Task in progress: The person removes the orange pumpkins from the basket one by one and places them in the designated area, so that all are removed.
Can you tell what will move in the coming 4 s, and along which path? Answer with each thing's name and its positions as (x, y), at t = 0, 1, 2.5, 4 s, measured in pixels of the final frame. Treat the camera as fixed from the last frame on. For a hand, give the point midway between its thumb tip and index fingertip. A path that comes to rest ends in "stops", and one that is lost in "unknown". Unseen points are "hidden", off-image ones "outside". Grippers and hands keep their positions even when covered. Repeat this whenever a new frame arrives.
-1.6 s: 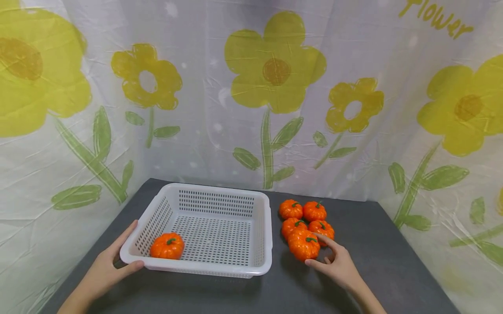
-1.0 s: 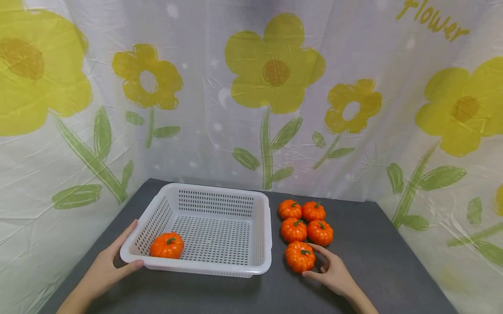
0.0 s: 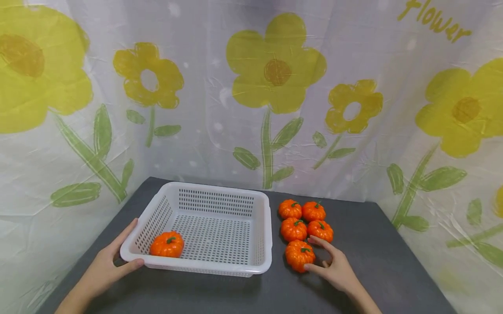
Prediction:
right hand: (301, 250) (261, 198) (200, 188) (177, 239)

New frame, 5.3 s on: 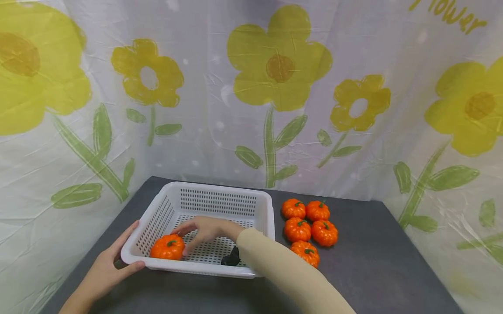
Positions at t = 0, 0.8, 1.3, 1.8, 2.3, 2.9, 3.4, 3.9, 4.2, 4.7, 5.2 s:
small orange pumpkin: (167, 249) (168, 245) (174, 227) (197, 215) (221, 214) (269, 215) (307, 227) (333, 244) (335, 250) (334, 256) (333, 258)
right hand: (174, 243) (175, 237) (183, 221) (203, 211) (227, 211) (275, 216) (312, 229) (336, 245) (339, 252) (337, 256) (335, 259)

